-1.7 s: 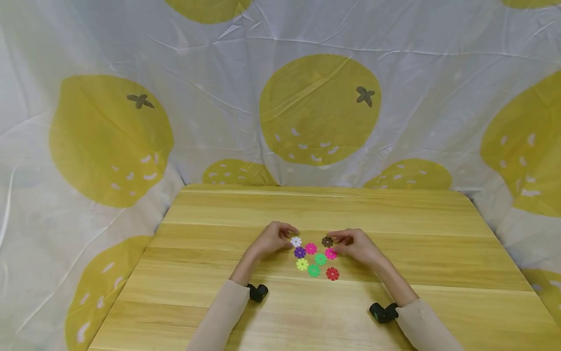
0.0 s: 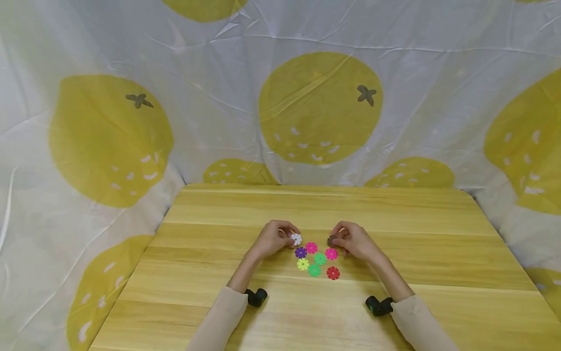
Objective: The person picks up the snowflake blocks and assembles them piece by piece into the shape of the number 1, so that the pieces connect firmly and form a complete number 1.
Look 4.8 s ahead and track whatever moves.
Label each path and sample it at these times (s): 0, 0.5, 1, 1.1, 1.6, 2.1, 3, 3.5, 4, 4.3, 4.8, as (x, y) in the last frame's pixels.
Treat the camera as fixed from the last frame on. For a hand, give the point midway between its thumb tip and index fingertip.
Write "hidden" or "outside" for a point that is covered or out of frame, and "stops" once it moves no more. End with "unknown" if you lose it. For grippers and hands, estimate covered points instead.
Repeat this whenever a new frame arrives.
white snowflake block: (296, 239) (301, 239) (306, 242) (307, 243) (308, 242) (307, 244) (309, 242) (308, 242) (306, 243) stops
brown snowflake block: (332, 241) (331, 239) (326, 243) (324, 244) (318, 242) (315, 243) stops
left hand: (290, 240) (294, 238) (300, 241) (301, 241) (302, 242) (300, 243) (300, 243) (299, 242) (298, 243) (299, 244) (305, 246)
right hand: (327, 239) (326, 238) (320, 241) (319, 241) (316, 239) (313, 240) (312, 241) (310, 241) (308, 246) stops

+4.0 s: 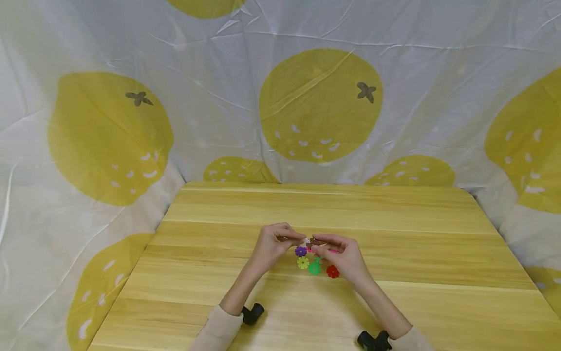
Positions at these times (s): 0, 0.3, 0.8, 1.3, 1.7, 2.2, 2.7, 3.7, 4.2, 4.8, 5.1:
white snowflake block: (307, 241) (307, 242) (304, 242) (302, 242) (294, 239) (291, 241) (291, 242) (297, 244) stops
brown snowflake block: (313, 242) (313, 243) (312, 242) (311, 243) (303, 240) (300, 243) (301, 245) stops
red snowflake block: (333, 271) (333, 271) (333, 271) (333, 271) (333, 271) (333, 271) (336, 270) (318, 248) (316, 247) stops
right hand: (309, 243) (310, 244) (310, 243) (312, 244) (328, 256) (328, 272) (331, 272) (317, 247) (314, 248) stops

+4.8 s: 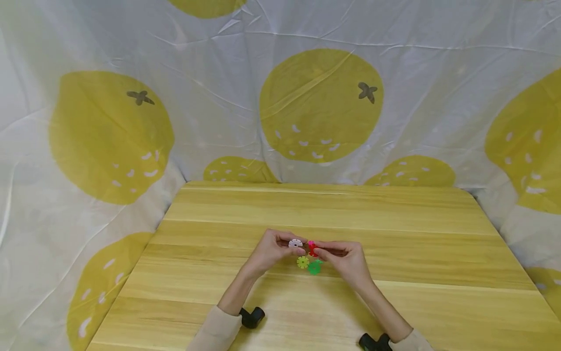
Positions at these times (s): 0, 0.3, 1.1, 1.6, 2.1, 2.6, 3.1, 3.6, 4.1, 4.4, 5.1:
white snowflake block: (295, 244) (296, 242) (294, 245) (292, 244) (282, 240) (282, 243) stops
brown snowflake block: (304, 247) (305, 245) (304, 245) (302, 243) (291, 238) (291, 242) (293, 245) stops
red snowflake block: (313, 251) (313, 248) (312, 247) (310, 245) (300, 238) (300, 243) (302, 246) stops
pink snowflake block: (331, 252) (331, 252) (331, 252) (331, 252) (331, 252) (331, 252) (331, 252) (331, 252) (333, 251) (330, 247) (316, 246)
right hand: (310, 249) (310, 248) (311, 246) (311, 244) (328, 242) (331, 250) (326, 251) (326, 253) (328, 251) (327, 246) (314, 245)

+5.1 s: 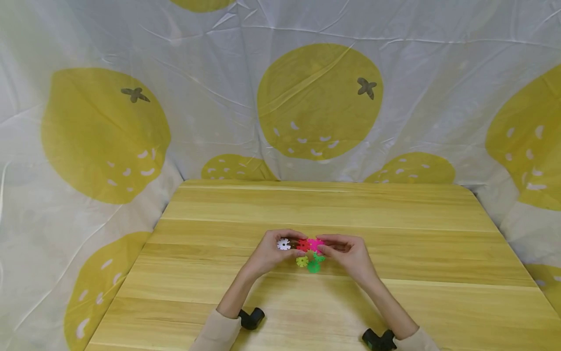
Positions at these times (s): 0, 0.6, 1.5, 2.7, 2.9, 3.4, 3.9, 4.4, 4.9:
brown snowflake block: (294, 244) (292, 243) (293, 240) (287, 243) (287, 244) (279, 242) (276, 241) (274, 244) (277, 248)
red snowflake block: (303, 245) (303, 245) (303, 243) (297, 245) (297, 244) (291, 242) (287, 243) (285, 247) (286, 250)
pink snowflake block: (316, 245) (312, 246) (310, 244) (308, 247) (308, 247) (301, 243) (297, 245) (294, 249) (297, 252)
left hand: (302, 248) (301, 248) (302, 245) (303, 248) (304, 248) (297, 246) (293, 246) (290, 250) (293, 255)
right hand: (313, 244) (309, 248) (309, 246) (306, 246) (306, 246) (315, 240) (316, 253) (314, 255) (315, 258)

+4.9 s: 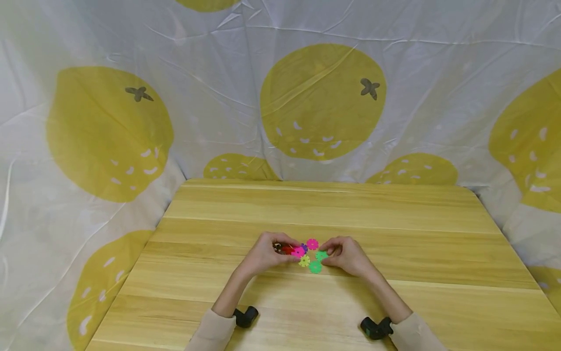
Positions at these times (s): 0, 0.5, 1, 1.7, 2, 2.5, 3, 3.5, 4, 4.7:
green snowflake block: (322, 255) (324, 257) (325, 254) (317, 253) (317, 253) (315, 253) (313, 251) stops
right hand: (316, 258) (318, 260) (319, 255) (311, 254) (310, 253) (310, 254) (310, 250) (310, 254) (308, 255) (307, 250)

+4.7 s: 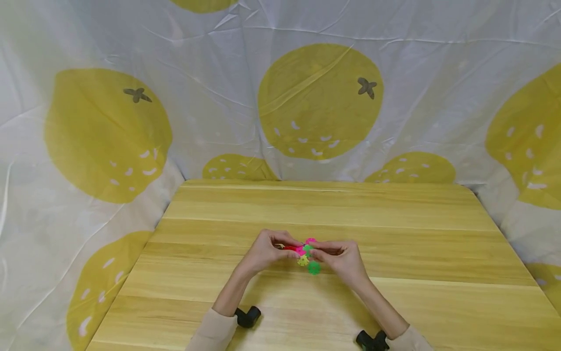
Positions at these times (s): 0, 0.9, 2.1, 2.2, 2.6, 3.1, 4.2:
red snowflake block: (291, 248) (288, 244) (275, 244) (275, 244) (272, 246) (273, 248) (275, 250)
pink snowflake block: (301, 251) (296, 245) (284, 244) (284, 244) (280, 247) stops
green snowflake block: (308, 250) (305, 244) (293, 244) (293, 244) (290, 247) stops
green snowflake block: (314, 268) (314, 268) (314, 268) (314, 268) (314, 268) (314, 268) (315, 254)
right hand: (306, 249) (304, 242) (310, 255) (310, 258) (309, 264) (307, 269) (311, 253)

